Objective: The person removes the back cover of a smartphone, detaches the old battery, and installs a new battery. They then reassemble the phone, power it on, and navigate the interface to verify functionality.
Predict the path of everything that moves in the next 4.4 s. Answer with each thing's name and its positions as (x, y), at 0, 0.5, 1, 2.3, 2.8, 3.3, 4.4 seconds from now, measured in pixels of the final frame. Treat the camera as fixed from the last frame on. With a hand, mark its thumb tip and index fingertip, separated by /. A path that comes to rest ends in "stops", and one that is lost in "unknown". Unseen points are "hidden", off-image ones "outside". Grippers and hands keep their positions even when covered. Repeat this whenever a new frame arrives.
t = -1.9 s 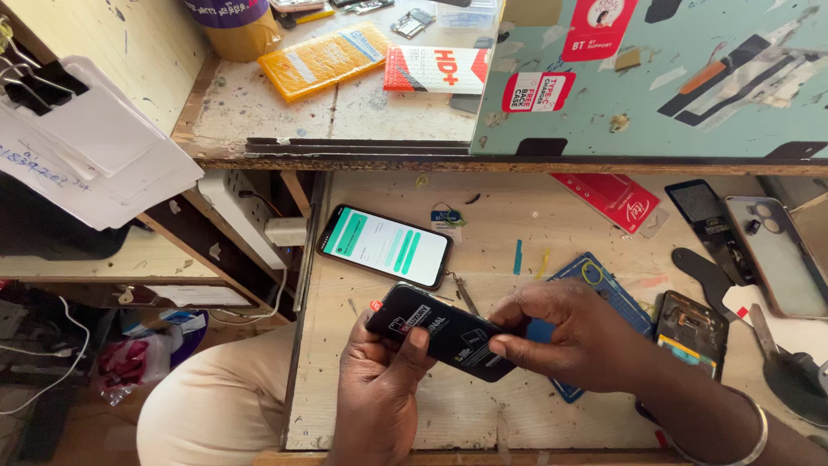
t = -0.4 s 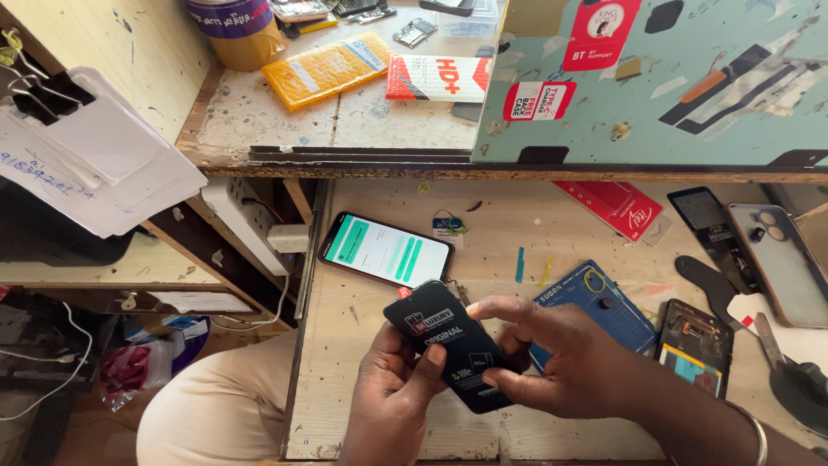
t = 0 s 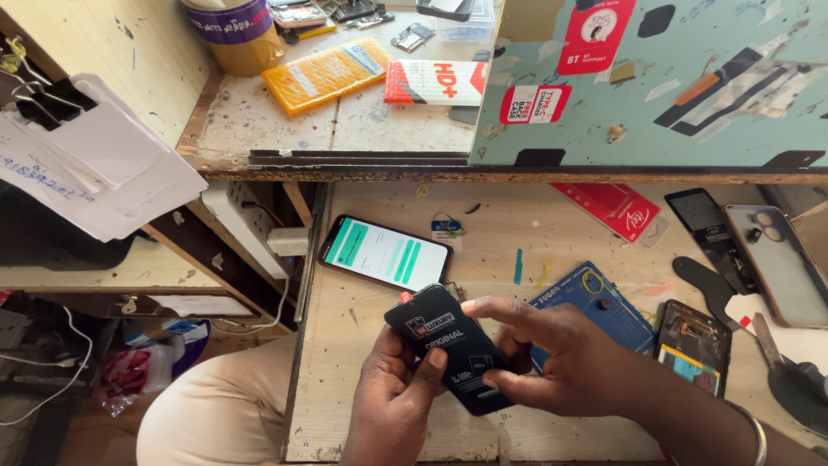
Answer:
smartphone with printed black screen film and open back: (453, 348) (435, 331) (439, 349) (478, 393) (478, 393) (475, 399) (485, 392)
left hand: (440, 348)/(434, 316) (450, 367)/(429, 309) (447, 363)/(449, 331) (471, 381)/(478, 360) (473, 380)/(478, 352) (471, 382)/(476, 362) (487, 413)/(482, 338)
right hand: (495, 381)/(467, 303) (494, 359)/(473, 331) (515, 318)/(522, 265) (471, 374)/(464, 348) (477, 373)/(460, 350) (487, 405)/(458, 351) (475, 357)/(470, 315)

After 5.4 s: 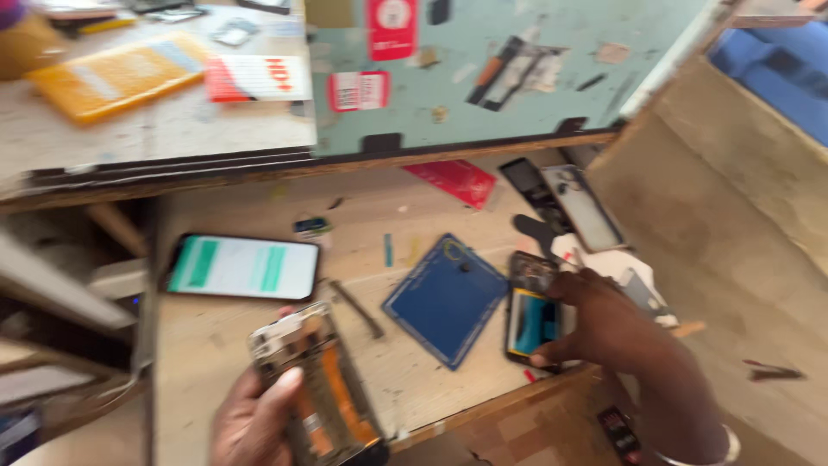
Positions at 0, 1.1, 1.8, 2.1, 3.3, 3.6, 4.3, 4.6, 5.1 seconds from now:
smartphone with printed black screen film and open back: (320, 388) (321, 365) (332, 362) (338, 366) (345, 367) stops
phone battery with yellow edges: (533, 325) (377, 361) (331, 374) (337, 378) (345, 379) stops
left hand: (290, 375)/(295, 325) (317, 396)/(312, 342) (318, 391)/(317, 339) (322, 397)/(322, 340) (333, 400)/(334, 345) (334, 400)/(335, 345) (339, 402)/(337, 345) stops
right hand: (540, 362)/(545, 288) (390, 340)/(382, 323) (374, 361)/(365, 332) (372, 373)/(361, 357) (349, 331)/(327, 327) (351, 333)/(329, 333) (355, 339)/(332, 335) stops

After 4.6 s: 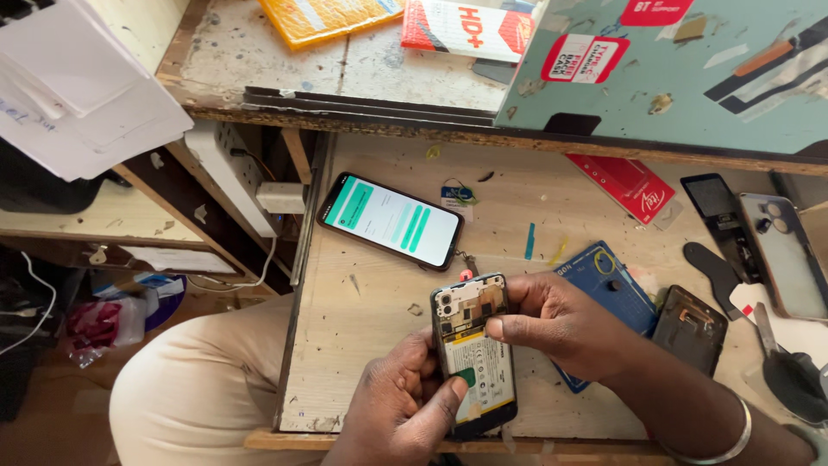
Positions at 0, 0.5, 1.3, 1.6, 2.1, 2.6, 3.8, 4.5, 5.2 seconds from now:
phone battery with yellow edges: (480, 370) (479, 373) (468, 360) (466, 359) (477, 369) (471, 361) hidden hidden hidden
left hand: (462, 389)/(468, 328) (463, 392)/(470, 333) (443, 364)/(438, 310) (454, 377)/(434, 298) (465, 394)/(444, 305) (455, 380)/(429, 296) (484, 411)/(445, 297) (492, 417)/(448, 296) (493, 423)/(448, 298)
right hand: (493, 329)/(465, 316) (492, 329)/(466, 317) (487, 359)/(454, 311) (482, 343)/(459, 318) (488, 314)/(464, 311) (480, 321)/(460, 306) (497, 385)/(516, 351) (500, 381)/(528, 350) (500, 383)/(530, 351)

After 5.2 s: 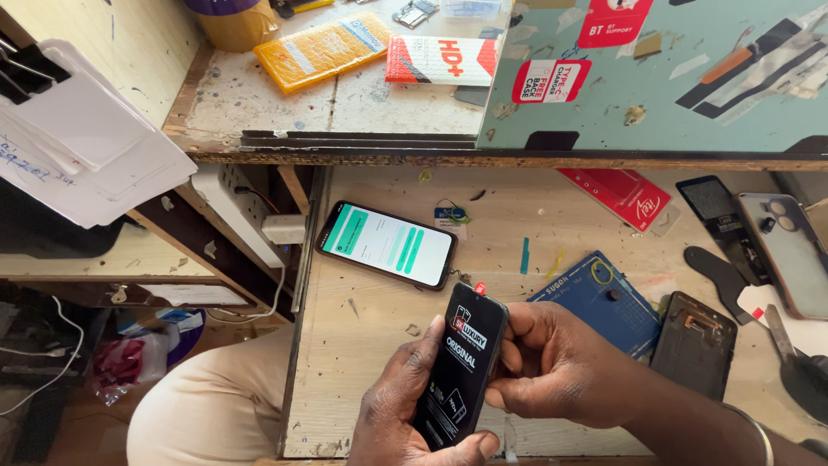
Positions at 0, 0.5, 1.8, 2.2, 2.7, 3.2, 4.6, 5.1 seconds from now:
smartphone with printed black screen film and open back: (461, 366) (461, 365) (460, 366) (461, 367) (460, 366) (456, 361) (438, 353) (446, 357)
left hand: (488, 441)/(442, 317) (488, 438)/(442, 315) (485, 440)/(443, 318) (486, 441)/(441, 318) (479, 444)/(440, 324) (483, 422)/(440, 315) (439, 381)/(435, 340) (442, 389)/(438, 347)
right hand: (496, 400)/(524, 366) (494, 397)/(519, 368) (492, 396)/(523, 367) (493, 397)/(519, 368) (495, 392)/(522, 360) (492, 384)/(519, 353) unknown

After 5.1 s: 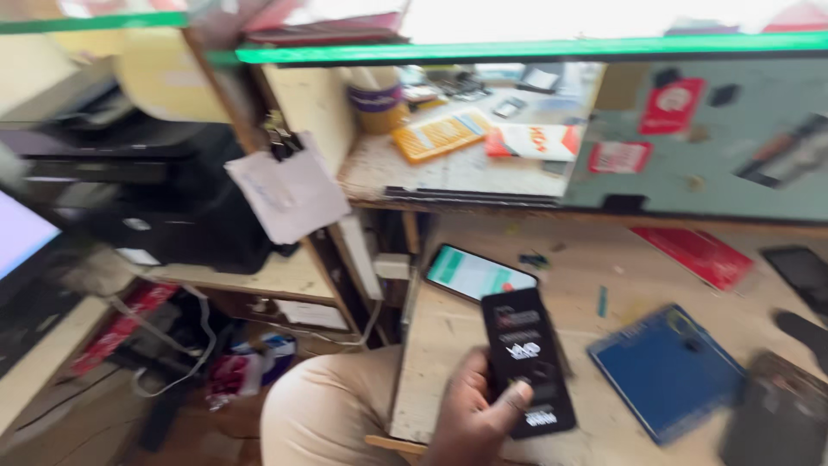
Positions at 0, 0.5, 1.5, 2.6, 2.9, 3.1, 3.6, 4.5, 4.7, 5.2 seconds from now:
smartphone with printed black screen film and open back: (528, 364) (525, 361) (532, 373) (523, 369) (516, 363) (513, 358) (518, 347) (515, 334) (511, 337) (516, 342)
left hand: (525, 387)/(521, 356) (522, 385)/(522, 358) (518, 393)/(516, 336) (512, 387)/(509, 337) (508, 382)/(503, 336) (505, 376)/(497, 331) (510, 378)/(497, 324) (501, 369)/(486, 321) stops

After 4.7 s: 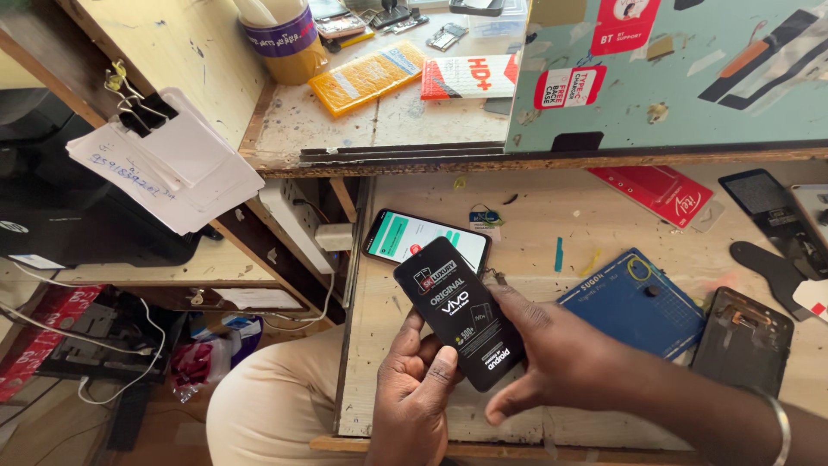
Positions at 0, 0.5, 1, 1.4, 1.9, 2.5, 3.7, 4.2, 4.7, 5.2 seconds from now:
smartphone with printed black screen film and open back: (461, 313) (467, 317) (469, 318) (474, 325) (472, 328) (472, 335) (476, 338) stops
left hand: (450, 351)/(432, 298) (449, 351)/(435, 298) (460, 358)/(443, 299) (459, 361)/(448, 302) (463, 357)/(455, 304) (459, 358)/(458, 310) (466, 362)/(459, 317) stops
right hand: (491, 418)/(473, 294) (491, 324)/(488, 332) (493, 332)/(484, 308) (498, 337)/(482, 269) (494, 336)/(480, 278) (494, 348)/(481, 287) (499, 316)/(498, 303) (496, 318)/(488, 294) (496, 319)/(489, 303) (494, 318)/(487, 303)

